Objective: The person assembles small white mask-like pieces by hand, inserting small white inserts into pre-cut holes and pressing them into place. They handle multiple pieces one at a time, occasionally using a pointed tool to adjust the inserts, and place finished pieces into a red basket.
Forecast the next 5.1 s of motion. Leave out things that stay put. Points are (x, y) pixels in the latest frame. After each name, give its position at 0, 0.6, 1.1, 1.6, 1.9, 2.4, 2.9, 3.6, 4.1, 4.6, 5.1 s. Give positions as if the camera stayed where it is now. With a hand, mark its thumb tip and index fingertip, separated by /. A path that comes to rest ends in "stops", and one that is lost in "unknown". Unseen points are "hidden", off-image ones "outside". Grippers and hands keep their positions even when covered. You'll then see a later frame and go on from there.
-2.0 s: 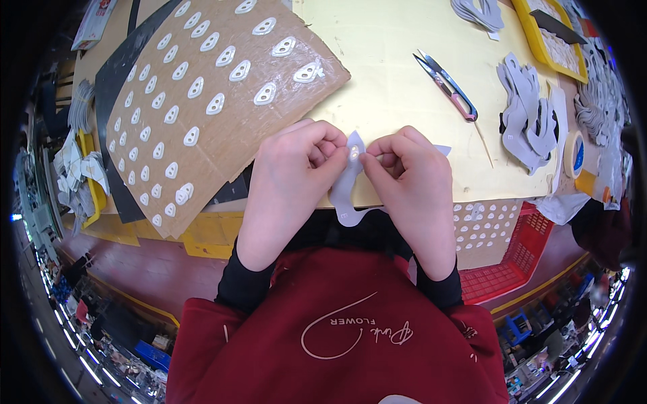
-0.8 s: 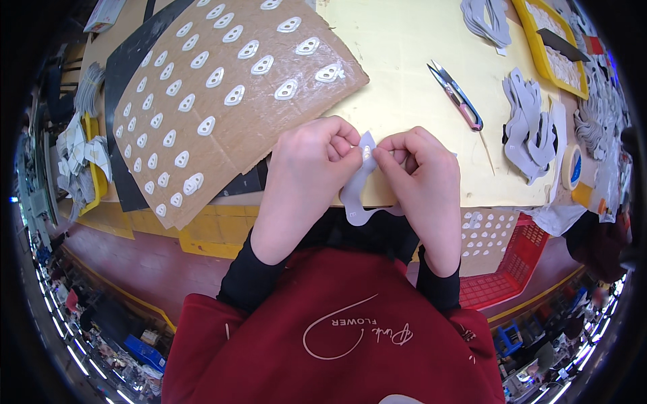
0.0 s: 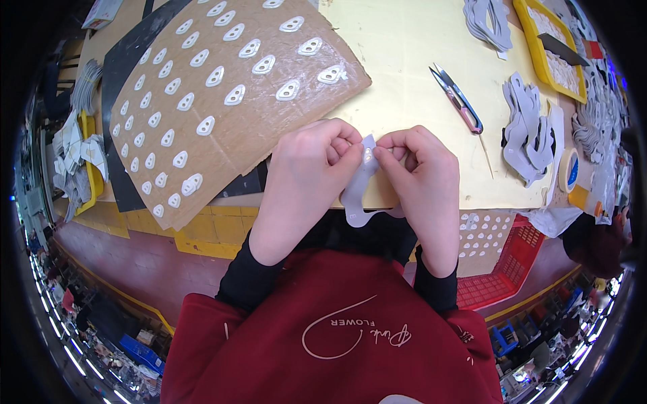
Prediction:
gray wavy U-shaped fabric piece: (354, 205) (352, 204) (351, 203) (355, 203) (355, 212) (352, 207) (359, 199) (391, 219) (392, 223) (397, 220) (397, 232)
small white two-hole insert: (368, 156) (366, 154) (366, 152) (368, 153) (367, 152) (365, 150) (372, 171) (397, 200) (397, 207) (399, 205) (402, 219)
left hand: (354, 150)/(351, 143) (355, 148)/(349, 146) (355, 148)/(348, 146) (360, 160)/(350, 146) (360, 161)/(358, 134) (362, 150)/(360, 131) (359, 153)/(361, 150) (390, 206)/(388, 198) (388, 215)/(389, 205) (390, 216)/(387, 213) (389, 224)/(377, 227)
right hand: (381, 152)/(385, 151) (378, 154)/(384, 148) (378, 155)/(376, 147) (398, 168)/(399, 149) (389, 175)/(393, 156) (400, 184)/(404, 166) (393, 184)/(395, 169) (405, 197)/(402, 195) (400, 202)/(398, 204) (404, 199)/(405, 205) (399, 222)/(403, 227)

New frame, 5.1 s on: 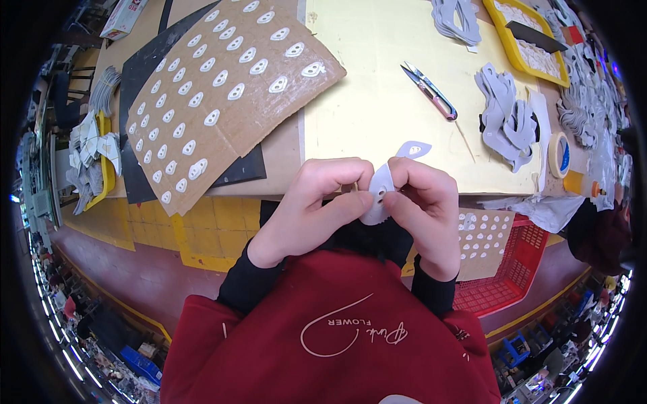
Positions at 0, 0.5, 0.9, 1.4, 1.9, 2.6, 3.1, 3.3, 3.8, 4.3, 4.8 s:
gray wavy U-shaped fabric piece: (377, 207) (378, 185) (377, 200) (377, 194) (382, 192) (380, 211) (378, 215) stops
small white two-hole insert: (381, 194) (375, 175) (380, 186) (379, 182) (382, 182) (382, 197) (380, 196) (376, 192) (373, 192) (372, 194) (378, 201)
left hand: (369, 199)/(359, 203) (366, 176)/(357, 184) (364, 193)/(368, 195) (373, 186)/(369, 187) (374, 192)/(374, 189) (376, 208)/(380, 205) (375, 206)/(378, 208) (371, 207)/(377, 207) (368, 209)/(374, 204) (367, 210)/(368, 209) (373, 193)/(363, 198)
right hand: (378, 197)/(383, 201) (371, 188)/(371, 197) (378, 197)/(380, 207) (376, 195)/(372, 200) (374, 198)/(373, 203) (391, 184)/(388, 207) (384, 192)/(384, 207) (381, 196)/(377, 208) (377, 198)/(376, 209) (378, 194)/(377, 205) (381, 187)/(381, 203)

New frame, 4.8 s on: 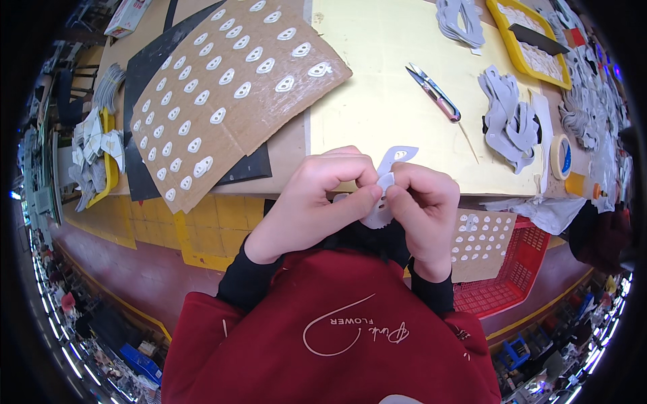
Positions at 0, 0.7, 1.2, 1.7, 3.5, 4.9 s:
gray wavy U-shaped fabric piece: (379, 212) (384, 202) (385, 193) (400, 178) (458, 148) hidden
small white two-hole insert: (383, 200) (387, 192) (385, 168) (389, 182) hidden hidden
left hand: (379, 192)/(369, 197) (378, 179)/(375, 187) (372, 172)/(366, 180) (371, 193)/(364, 194) (350, 137)/(342, 164) (357, 152)/(346, 159)
right hand: (386, 186)/(386, 202) (391, 191)/(384, 206) (387, 181)/(380, 184) (391, 187)/(387, 181) (473, 142)/(457, 132) (468, 72)/(471, 43)

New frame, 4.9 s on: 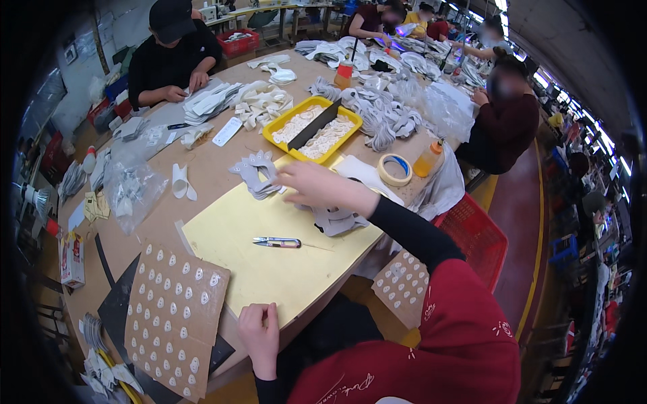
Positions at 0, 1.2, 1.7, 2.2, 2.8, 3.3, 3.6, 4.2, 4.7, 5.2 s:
gray wavy U-shaped fabric piece: hidden (268, 302) (272, 313) (264, 328) stops
small white two-hole insert: (193, 368) (193, 368) (193, 368) (193, 368) (193, 368) (195, 368) (189, 373) (203, 328) stops
metal thread snips: (278, 242) (278, 242) (278, 242) (278, 242) (283, 225) (276, 225) (273, 240) stops
left hand: (271, 307)/(268, 314) (270, 323)/(261, 307) (265, 334)/(256, 312) (212, 311)/(203, 304) (212, 379)/(194, 371) (204, 369)/(195, 365) (196, 371)/(191, 370) (205, 330)/(202, 327) (204, 375)/(189, 368) (208, 364)/(197, 361)
right hand: (290, 205)/(277, 185) (300, 324)/(281, 324) (303, 325)/(285, 310) (279, 312)/(267, 304) (282, 227)/(284, 220) (276, 229)/(272, 220) (256, 269)/(248, 261) (267, 319)/(256, 315) (244, 364)/(226, 345) (215, 357)/(206, 353)

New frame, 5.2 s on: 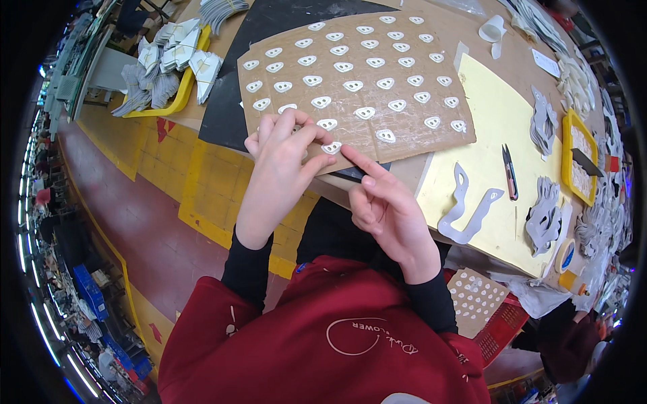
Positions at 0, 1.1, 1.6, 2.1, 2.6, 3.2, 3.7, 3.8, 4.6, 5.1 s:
gray wavy U-shaped fabric piece: (455, 235) (455, 235) (455, 235) (455, 235) (437, 224) (460, 238) (456, 237) stops
small white two-hole insert: (332, 147) (323, 150) (318, 152) (318, 151) (402, 207) hidden hidden hidden hidden hidden
left hand: (330, 160)/(323, 144) (315, 161)/(311, 149) (310, 162)/(313, 148) (301, 149)/(306, 141) (393, 205)/(395, 193) (457, 188)/(460, 182) (451, 197)/(455, 191) (452, 197)/(454, 192) stops
right hand: (365, 174)/(343, 150) (323, 200)/(319, 156) (329, 202)/(337, 158) (330, 205)/(340, 162) (450, 185)/(458, 176) (459, 268)/(469, 263) (464, 274)/(474, 266) (464, 276)/(474, 267) (462, 272)/(471, 262) (460, 271)/(468, 261)

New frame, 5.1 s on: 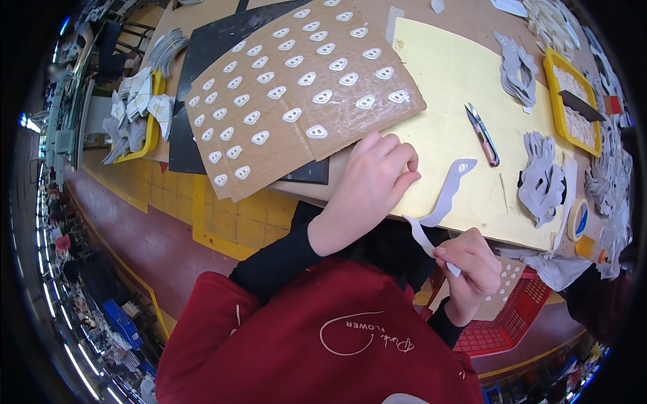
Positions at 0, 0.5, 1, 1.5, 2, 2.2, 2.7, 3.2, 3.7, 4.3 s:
gray wavy U-shaped fabric piece: (427, 220) (411, 212) (423, 221) (415, 219) (411, 216) (415, 218) (413, 215) (414, 215) (420, 220) (423, 220)
thin wooden pick: (503, 192) (503, 192) (502, 185) (427, 178) (420, 175) (430, 172) (421, 178) (423, 177) (438, 176) (449, 222)
left hand: (415, 177)/(408, 173) (394, 217)/(399, 201) (393, 212)/(398, 202) (385, 204)/(393, 198) (395, 199)/(404, 187) (396, 203)/(408, 185) (399, 200)/(407, 191) (398, 201)/(409, 188) (398, 203)/(412, 187) (396, 196)/(400, 191)
right hand: (434, 259)/(438, 249) (402, 225)/(411, 193) (504, 193)/(511, 184) (440, 187)/(444, 183) (429, 183)/(432, 180) (434, 183)/(437, 180) (431, 186)/(432, 183) (432, 185)/(433, 183) (444, 187)/(445, 184) (466, 230)/(469, 227)

